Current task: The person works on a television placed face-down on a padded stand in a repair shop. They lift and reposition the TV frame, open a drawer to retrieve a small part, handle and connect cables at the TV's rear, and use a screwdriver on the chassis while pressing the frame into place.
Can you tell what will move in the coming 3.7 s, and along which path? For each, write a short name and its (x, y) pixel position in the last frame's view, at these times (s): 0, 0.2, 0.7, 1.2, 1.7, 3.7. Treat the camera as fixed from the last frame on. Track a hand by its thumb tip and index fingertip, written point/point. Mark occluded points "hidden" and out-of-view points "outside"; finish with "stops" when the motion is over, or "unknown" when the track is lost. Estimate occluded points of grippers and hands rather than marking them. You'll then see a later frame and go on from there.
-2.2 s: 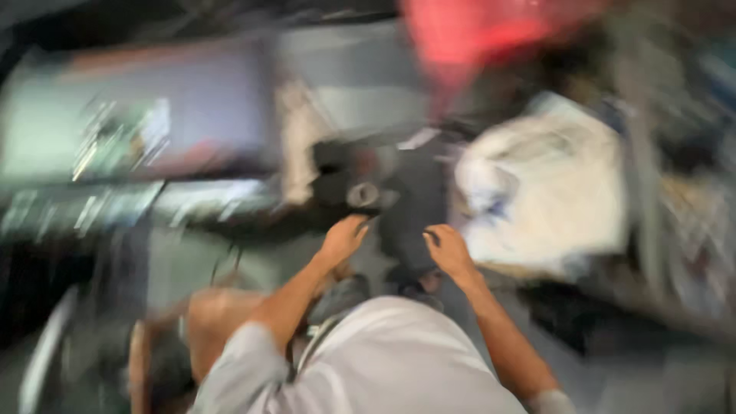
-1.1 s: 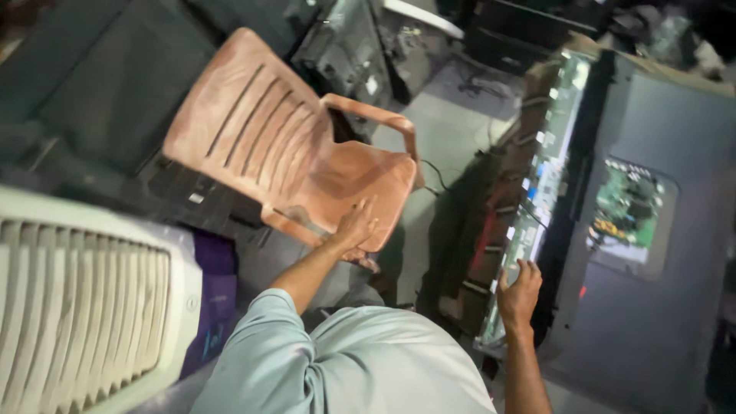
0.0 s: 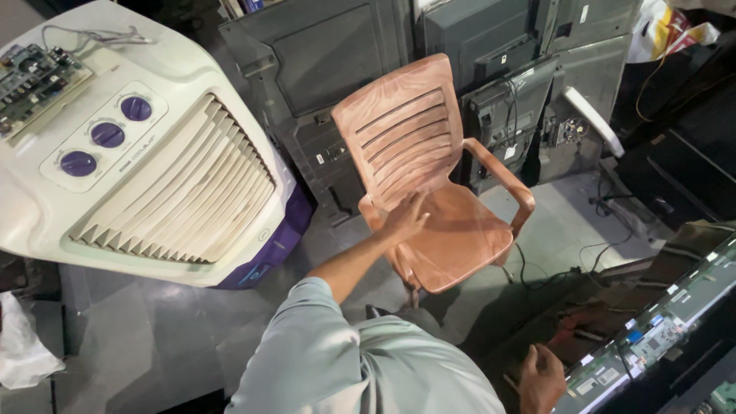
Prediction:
left hand: (431, 213)/(428, 184) (455, 216)/(454, 190) (486, 322)/(485, 314) (507, 312)/(500, 301) (504, 310)/(502, 303) (626, 339)/(645, 347)
right hand: (532, 342)/(539, 341) (545, 348)/(551, 349) (584, 355)/(588, 355) (616, 368)/(618, 371) (621, 363)/(623, 365) (545, 395)/(567, 409)

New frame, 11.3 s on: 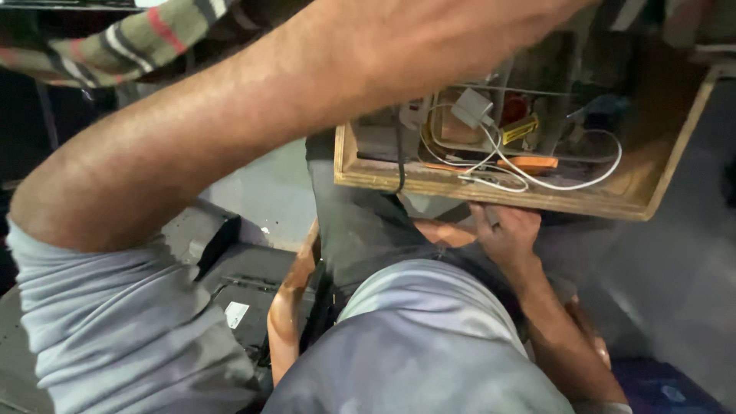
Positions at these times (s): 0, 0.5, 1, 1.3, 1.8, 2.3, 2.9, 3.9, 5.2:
olive striped cloth: hidden hidden outside outside (487, 14) (448, 29) (246, 52) stops
wooden drawer: (517, 138) (511, 178) (539, 156) hidden hidden hidden hidden hidden hidden
right hand: (471, 201)/(478, 191) (477, 218)/(481, 205) (468, 198)/(472, 185) (492, 113)/(496, 96) (694, 108)/(715, 33) (728, 119)/outside (640, 106)/(624, 113) (535, 146)/(530, 150) outside

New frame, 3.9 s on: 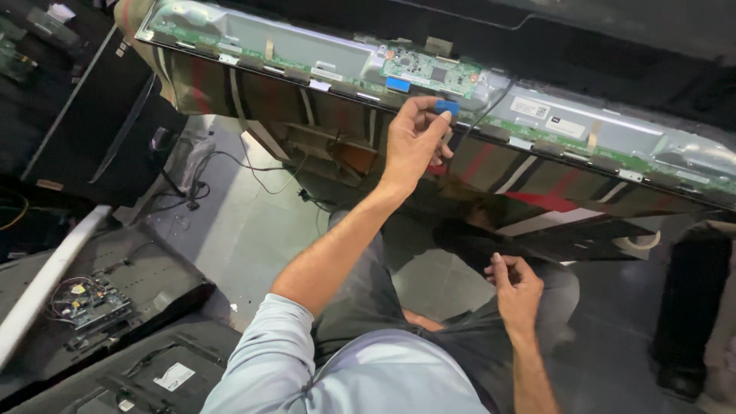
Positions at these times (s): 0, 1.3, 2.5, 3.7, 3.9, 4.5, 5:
blue-tipped ribbon cable: (446, 108) (445, 104) (455, 106) (453, 104) (454, 102) (459, 93) (459, 93)
left hand: (446, 115)/(444, 103) (449, 105)/(461, 103) (444, 117)/(452, 97) (443, 119)/(446, 101) (447, 116)/(445, 95) (427, 141)/(425, 122) (236, 126)/(232, 118)
right hand: (497, 256)/(493, 260) (453, 112)/(454, 105) (474, 96)/(479, 98) (485, 111)/(483, 115) (493, 140)/(488, 136) (477, 180)/(469, 179) (446, 208)/(442, 200)

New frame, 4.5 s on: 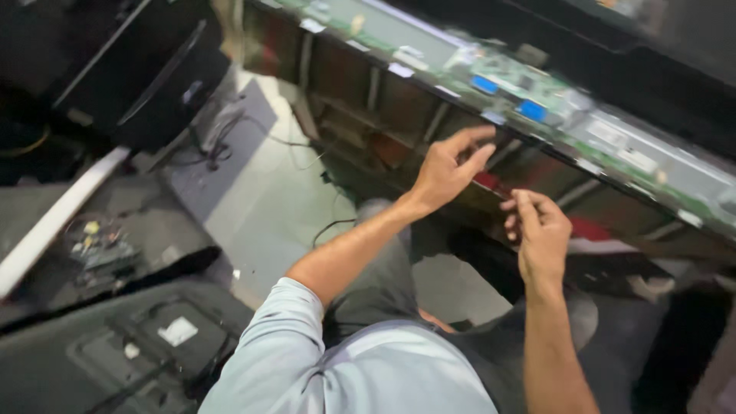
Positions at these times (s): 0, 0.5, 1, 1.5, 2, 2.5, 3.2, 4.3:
black power cord with plug: (506, 161) (506, 161) (487, 205) (414, 214) (417, 244) (412, 242) (452, 310) (352, 266)
left hand: (485, 149)/(487, 131) (288, 95)/(285, 87) (374, 159)/(375, 163) (379, 158)/(391, 170) (231, 173)/(272, 174) (124, 160)/(142, 161) (329, 197)/(343, 196) (305, 155)/(327, 151)
right hand: (523, 197)/(514, 194) (480, 218)/(476, 209) (471, 210)/(471, 191) (417, 217)/(417, 187) (527, 256)/(525, 222) (592, 247)/(591, 218) (487, 217)/(472, 215) (367, 231)/(367, 241)

